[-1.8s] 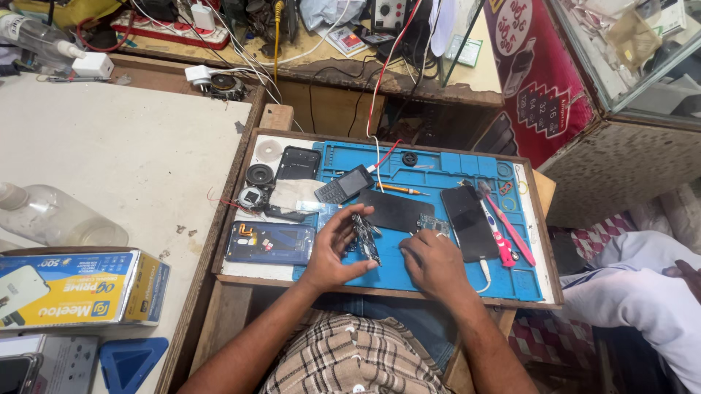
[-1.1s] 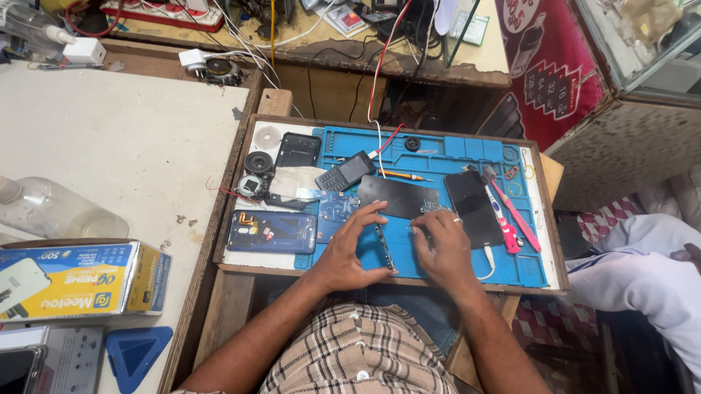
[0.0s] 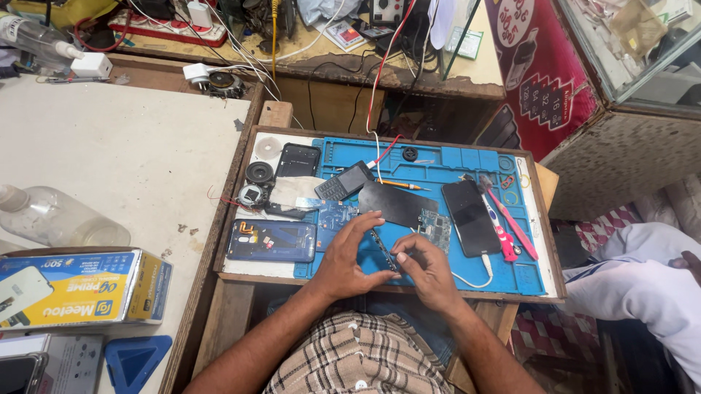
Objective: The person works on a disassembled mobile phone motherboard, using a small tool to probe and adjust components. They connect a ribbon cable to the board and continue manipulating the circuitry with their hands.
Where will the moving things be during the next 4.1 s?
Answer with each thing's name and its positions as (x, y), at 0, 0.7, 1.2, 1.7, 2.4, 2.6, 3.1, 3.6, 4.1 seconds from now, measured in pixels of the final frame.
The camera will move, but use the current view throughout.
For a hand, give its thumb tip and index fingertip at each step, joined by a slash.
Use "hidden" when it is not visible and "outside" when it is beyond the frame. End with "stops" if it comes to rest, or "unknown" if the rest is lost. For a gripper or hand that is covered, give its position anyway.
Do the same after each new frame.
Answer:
dark blue L-shaped phone motherboard: (383, 251) (383, 242) (391, 239) (389, 235) (383, 233) (373, 236) (372, 241) (375, 244) (377, 246)
left hand: (395, 277)/(381, 222) (389, 268)/(386, 218) (382, 253)/(385, 222) (377, 243)/(369, 210) (379, 241)/(361, 201) (380, 251)/(359, 199) (380, 261)/(360, 201) (383, 278)/(366, 200) (383, 280)/(361, 199)
right hand: (401, 256)/(397, 254) (390, 270)/(388, 265) (401, 268)/(397, 258) (406, 265)/(404, 254) (399, 266)/(397, 259) (393, 274)/(388, 265) (402, 268)/(400, 264) (411, 244)/(410, 237) (406, 249)/(407, 245)

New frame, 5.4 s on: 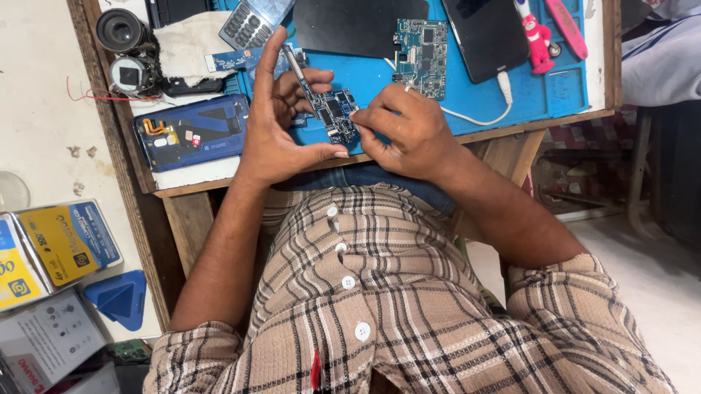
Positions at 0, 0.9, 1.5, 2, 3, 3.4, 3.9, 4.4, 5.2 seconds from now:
dark blue L-shaped phone motherboard: (331, 111) (320, 84) (322, 92) (317, 86) (320, 86) (321, 89) (321, 92) (319, 85) (319, 85)
left hand: (347, 158)/(276, 42) (338, 129)/(270, 1) (339, 130)/(268, 5) (334, 117)/(261, 5) (339, 121)/(297, 16) (337, 127)/outside (339, 128)/(264, 1) (336, 118)/(271, 11) (336, 123)/(268, 7)
right hand: (362, 126)/(358, 119) (357, 117)/(347, 102) (357, 120)/(341, 105) (358, 112)/(341, 100) (357, 111)/(343, 96) (361, 112)/(345, 99) stops

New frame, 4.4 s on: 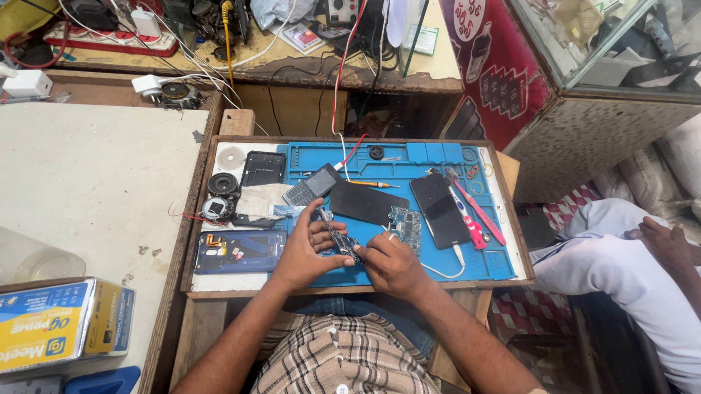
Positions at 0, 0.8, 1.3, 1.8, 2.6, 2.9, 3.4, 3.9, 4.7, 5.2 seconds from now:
dark blue L-shaped phone motherboard: (342, 241) (341, 240) (342, 242) (341, 241) (342, 242) (342, 243) (342, 243) (343, 245) (347, 255) (348, 259)
left hand: (350, 262)/(321, 200) (349, 264)/(320, 198) (351, 265)/(321, 199) (351, 265)/(321, 198) (351, 266)/(320, 199) (350, 266)/(320, 199) (350, 265)/(320, 199) (350, 269)/(322, 200) (345, 280)/(322, 209) (348, 287)/(325, 214)
right hand: (365, 259)/(357, 248) (368, 261)/(358, 250) (364, 260)/(354, 249) (363, 260)/(354, 249) (364, 261)/(355, 249) (365, 263)/(356, 250) (368, 263)/(358, 251) (368, 263)/(359, 251) (369, 268)/(368, 263) (367, 271)/(364, 266)

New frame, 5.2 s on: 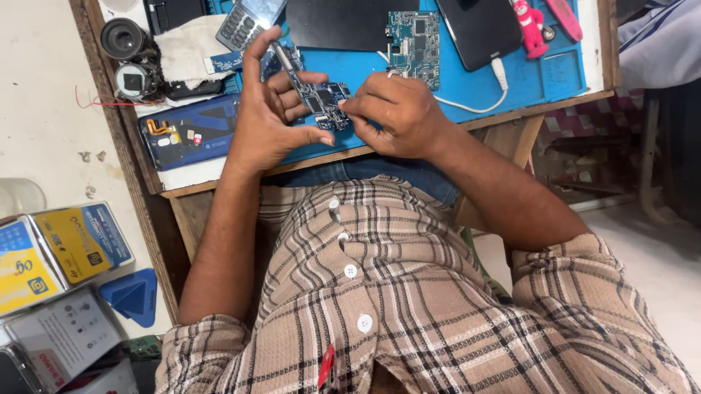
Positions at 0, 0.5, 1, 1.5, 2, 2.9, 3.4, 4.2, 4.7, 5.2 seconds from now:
dark blue L-shaped phone motherboard: (324, 101) (322, 98) (311, 84) (309, 84) (311, 85) (314, 85) (314, 92) (316, 85) stops
left hand: (332, 139)/(273, 32) (334, 137)/(275, 30) (327, 123)/(266, 15) (325, 113)/(268, 16) (326, 114)/(267, 15) (335, 122)/(267, 7) (338, 127)/(270, 9) (336, 118)/(268, 9) stops
right hand: (355, 112)/(348, 108) (353, 114)/(346, 108) (350, 107)/(335, 94) (352, 110)/(333, 96) (355, 106)/(337, 94) (345, 104)/(337, 92) (336, 98)/(322, 88) (343, 97)/(346, 92) (348, 98)/(353, 91) (349, 97)/(348, 86)

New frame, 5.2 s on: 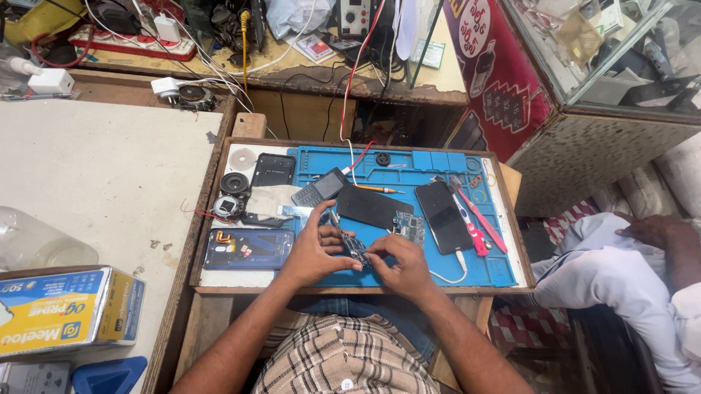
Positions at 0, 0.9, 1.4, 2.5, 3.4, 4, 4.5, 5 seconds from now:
right hand: (369, 257)/(371, 250) (373, 255)/(368, 248) (378, 249)/(377, 243) (384, 253)/(380, 247) stops

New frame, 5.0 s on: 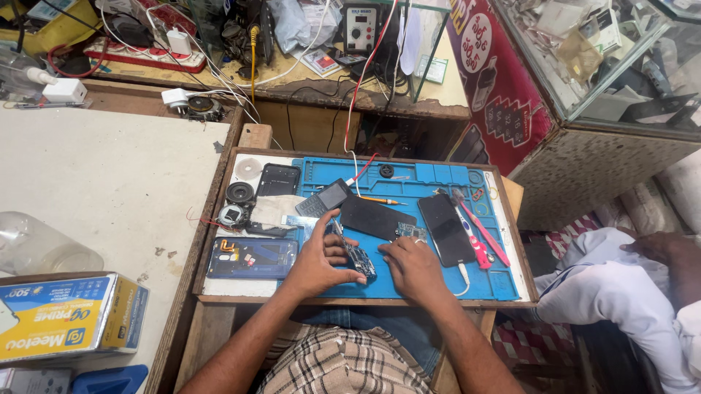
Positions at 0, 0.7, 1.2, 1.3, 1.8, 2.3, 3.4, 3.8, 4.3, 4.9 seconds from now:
dark blue L-shaped phone motherboard: (357, 256) (357, 256) (358, 257) (358, 257) (356, 257) (358, 258) (358, 259) (357, 260) (359, 274) (357, 279)
left hand: (363, 280)/(336, 209) (363, 279)/(335, 208) (363, 279)/(336, 208) (363, 280)/(336, 210) (361, 280)/(335, 210) (362, 280)/(334, 210) (363, 282)/(335, 211) (362, 286)/(335, 215) (359, 303)/(336, 229) (362, 309)/(333, 240)
right hand: (386, 258)/(381, 249) (386, 258)/(383, 252) (387, 257)/(384, 252) (386, 257)/(384, 252) (388, 256)/(385, 251) (386, 258)/(385, 253) (386, 262)/(381, 255) (386, 265)/(384, 259) (387, 278)/(381, 270) (371, 289)/(370, 279)

